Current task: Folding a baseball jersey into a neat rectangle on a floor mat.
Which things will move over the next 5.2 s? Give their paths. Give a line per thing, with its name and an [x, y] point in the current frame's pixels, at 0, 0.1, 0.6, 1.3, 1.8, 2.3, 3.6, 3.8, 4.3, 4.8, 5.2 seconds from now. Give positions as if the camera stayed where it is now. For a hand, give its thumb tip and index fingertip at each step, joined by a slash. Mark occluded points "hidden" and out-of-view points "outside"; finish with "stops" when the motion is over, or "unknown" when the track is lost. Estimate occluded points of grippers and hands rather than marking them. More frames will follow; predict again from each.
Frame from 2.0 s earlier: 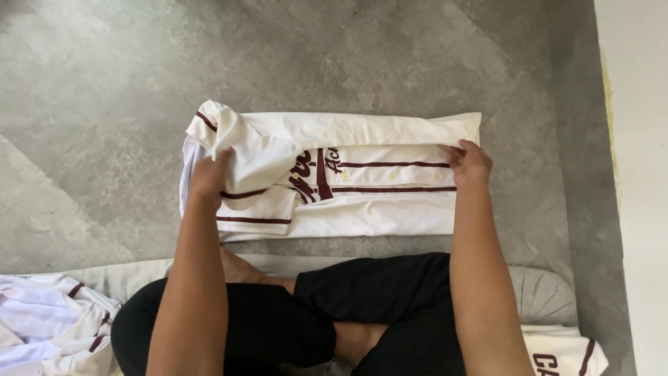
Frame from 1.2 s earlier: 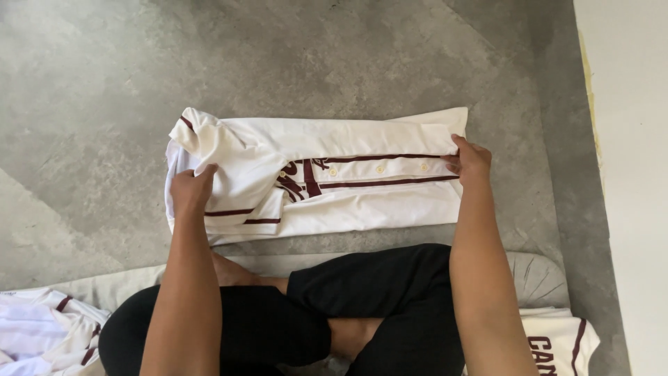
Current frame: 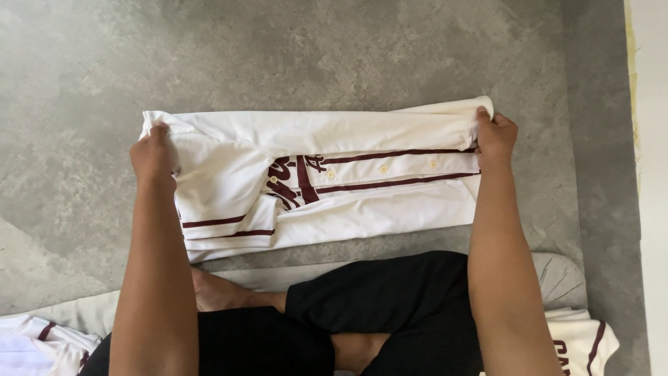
white baseball jersey with maroon trim: [316, 175] [315, 175] [316, 175] [308, 173] [311, 172] [312, 172] [301, 166] stops
left hand: [159, 123]/[162, 133] [157, 125]/[157, 136] [181, 126]/[167, 140] [280, 140]/[283, 125] [281, 142]/[285, 128] [282, 142]/[285, 128] [405, 93]/[402, 92] [404, 100]/[403, 88] [393, 84]/[395, 88] [409, 85]/[398, 89] [402, 85]/[384, 91]
right hand: [484, 111]/[479, 122] [486, 111]/[480, 120] [477, 121]/[484, 126] [406, 105]/[404, 101] [424, 90]/[426, 95] [429, 91]/[431, 94] [473, 82]/[467, 85] [467, 83]/[464, 82] [455, 93]/[458, 87] [459, 100]/[477, 73] [470, 92]/[480, 74]

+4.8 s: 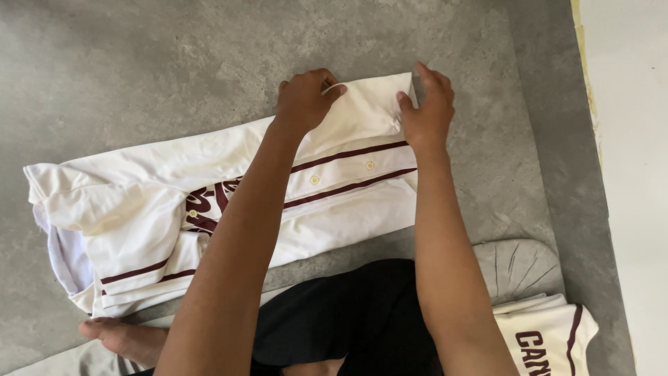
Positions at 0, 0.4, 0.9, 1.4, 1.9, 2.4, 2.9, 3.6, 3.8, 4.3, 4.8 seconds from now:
left hand: [343, 90]/[333, 94] [333, 92]/[316, 100] [280, 125]/[275, 119] [270, 129]/[264, 126] [260, 134]/[254, 127] [265, 139]/[254, 127] [246, 136]/[239, 129] [240, 135]/[230, 120] [245, 130]/[233, 122] [251, 128]/[230, 103] [321, 171]/[316, 140]
right hand: [403, 99]/[418, 67] [413, 89]/[421, 68] [417, 81]/[425, 81] [426, 81]/[429, 82] [422, 89]/[424, 72] [358, 99]/[350, 97] [367, 96]/[367, 96] [436, 98]/[433, 79] [438, 100]/[439, 105] [407, 113]/[412, 113] [393, 139]/[403, 136]

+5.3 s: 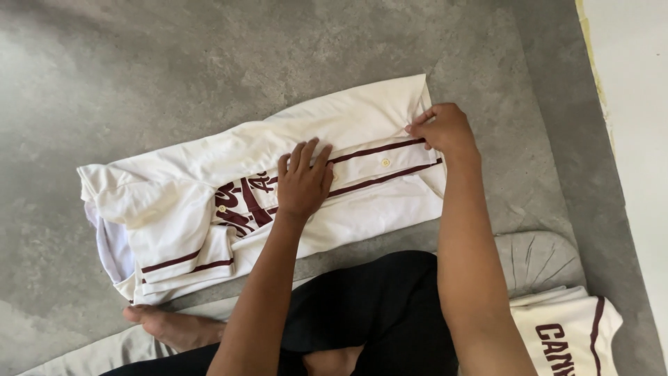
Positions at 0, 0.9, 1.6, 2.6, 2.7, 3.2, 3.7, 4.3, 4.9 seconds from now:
white baseball jersey with maroon trim: [265, 190] [265, 188] [258, 197] [262, 193] [261, 195] [257, 195] [259, 189] [259, 206] [260, 207]
left hand: [331, 164]/[330, 145] [333, 166]/[323, 156] [339, 184]/[332, 166] [349, 208]/[346, 204] [349, 209]/[347, 206] [312, 167]/[308, 155] [302, 159]/[296, 157] [175, 184]/[175, 172] [159, 186]/[138, 165]
right hand: [412, 134]/[418, 129] [416, 128]/[429, 121] [417, 182]/[420, 173] [423, 187]/[425, 181] [423, 186]/[426, 180] [417, 147]/[424, 149] [415, 131]/[417, 133] [321, 163]/[322, 139] [274, 142]/[280, 113]

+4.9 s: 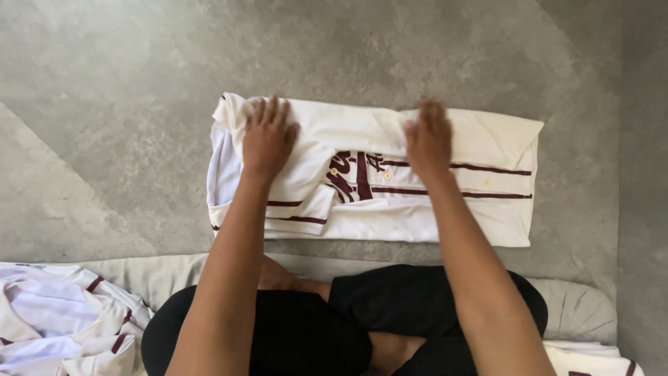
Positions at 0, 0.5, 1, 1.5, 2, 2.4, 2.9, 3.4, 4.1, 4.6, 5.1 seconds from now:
white baseball jersey with maroon trim: [374, 173] [377, 169] [366, 167] [366, 167] [367, 165] [372, 165] [370, 166] [374, 167] [365, 172] [348, 170] [346, 170]
left hand: [296, 127]/[287, 103] [315, 127]/[296, 97] [383, 174]/[376, 144] [389, 176]/[381, 146] [391, 179]/[383, 148] [397, 195]/[388, 186] [392, 192]/[388, 190] [390, 176]/[383, 148] [231, 145]/[219, 147] [237, 150]/[230, 152] [237, 135]/[234, 143]
right hand: [408, 122]/[422, 100] [469, 131]/[491, 113] [507, 165]/[512, 168] [496, 162]/[501, 165] [499, 164]/[503, 164] [507, 185]/[512, 184] [506, 200]/[507, 197] [498, 170]/[512, 154] [360, 193]/[357, 178] [279, 208]/[274, 193] [284, 205]/[284, 200]

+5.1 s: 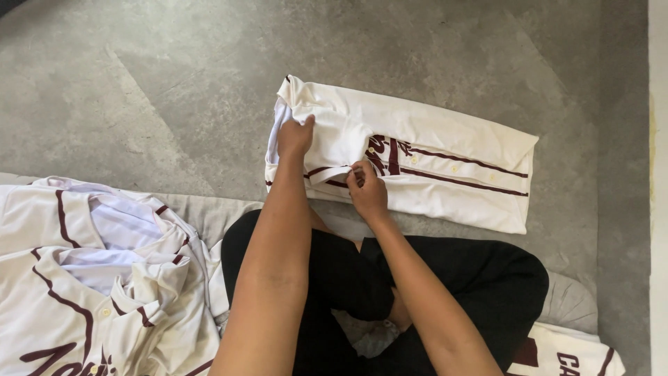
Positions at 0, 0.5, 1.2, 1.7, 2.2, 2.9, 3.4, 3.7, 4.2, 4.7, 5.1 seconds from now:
white baseball jersey with maroon trim: [402, 157] [404, 156] [405, 157] [405, 154] [406, 157] [406, 158] [405, 157] [406, 155] [402, 158] [394, 139] [389, 144]
left hand: [309, 119]/[301, 128] [316, 125]/[299, 127] [310, 121]/[299, 124] [313, 132]/[298, 135] [314, 123]/[321, 115] [327, 122]/[322, 131] [326, 118]/[320, 125] [319, 115]/[312, 122] [288, 103]/[284, 110] [287, 84]/[278, 93] [285, 75]/[278, 84]
right hand: [351, 176]/[351, 172] [364, 160]/[371, 158] [365, 152]/[366, 158] [369, 158]/[379, 144] [374, 172]/[377, 149] [388, 139]/[387, 149] [382, 126]/[380, 131] [384, 120]/[392, 116] [310, 101]/[304, 96] [293, 77]/[290, 65] [309, 76]/[304, 70]

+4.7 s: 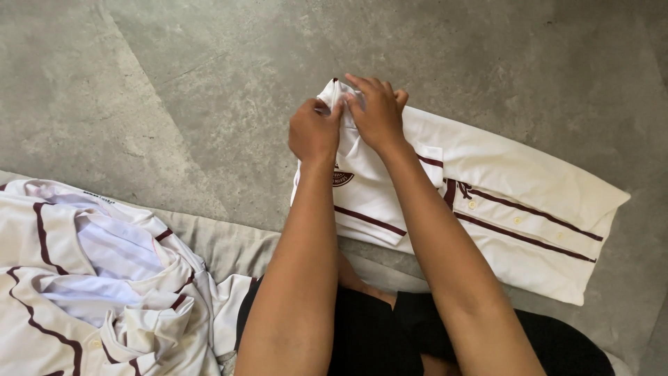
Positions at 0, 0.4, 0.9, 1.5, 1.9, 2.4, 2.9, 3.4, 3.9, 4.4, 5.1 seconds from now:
white baseball jersey with maroon trim: [455, 195] [446, 197] [451, 194] [456, 208] [451, 212] [445, 205] [460, 199] [451, 209] [450, 207] [449, 205] [464, 220]
left hand: [340, 106]/[325, 111] [339, 95]/[328, 101] [333, 95]/[326, 102] [320, 138]/[312, 140] [411, 198]/[404, 157] [409, 189]/[389, 160] [336, 181]/[322, 173] [338, 183]/[326, 172] [339, 179]/[328, 172] [334, 175]/[328, 171] [353, 177]/[343, 158]
right hand: [348, 97]/[345, 80] [366, 96]/[360, 88] [358, 87]/[358, 85] [419, 220]/[426, 193] [416, 221]/[442, 188] [417, 219]/[440, 186] [421, 229]/[424, 212] [415, 222]/[416, 206] [400, 208]/[403, 202] [399, 212]/[400, 203] [417, 220]/[425, 203]

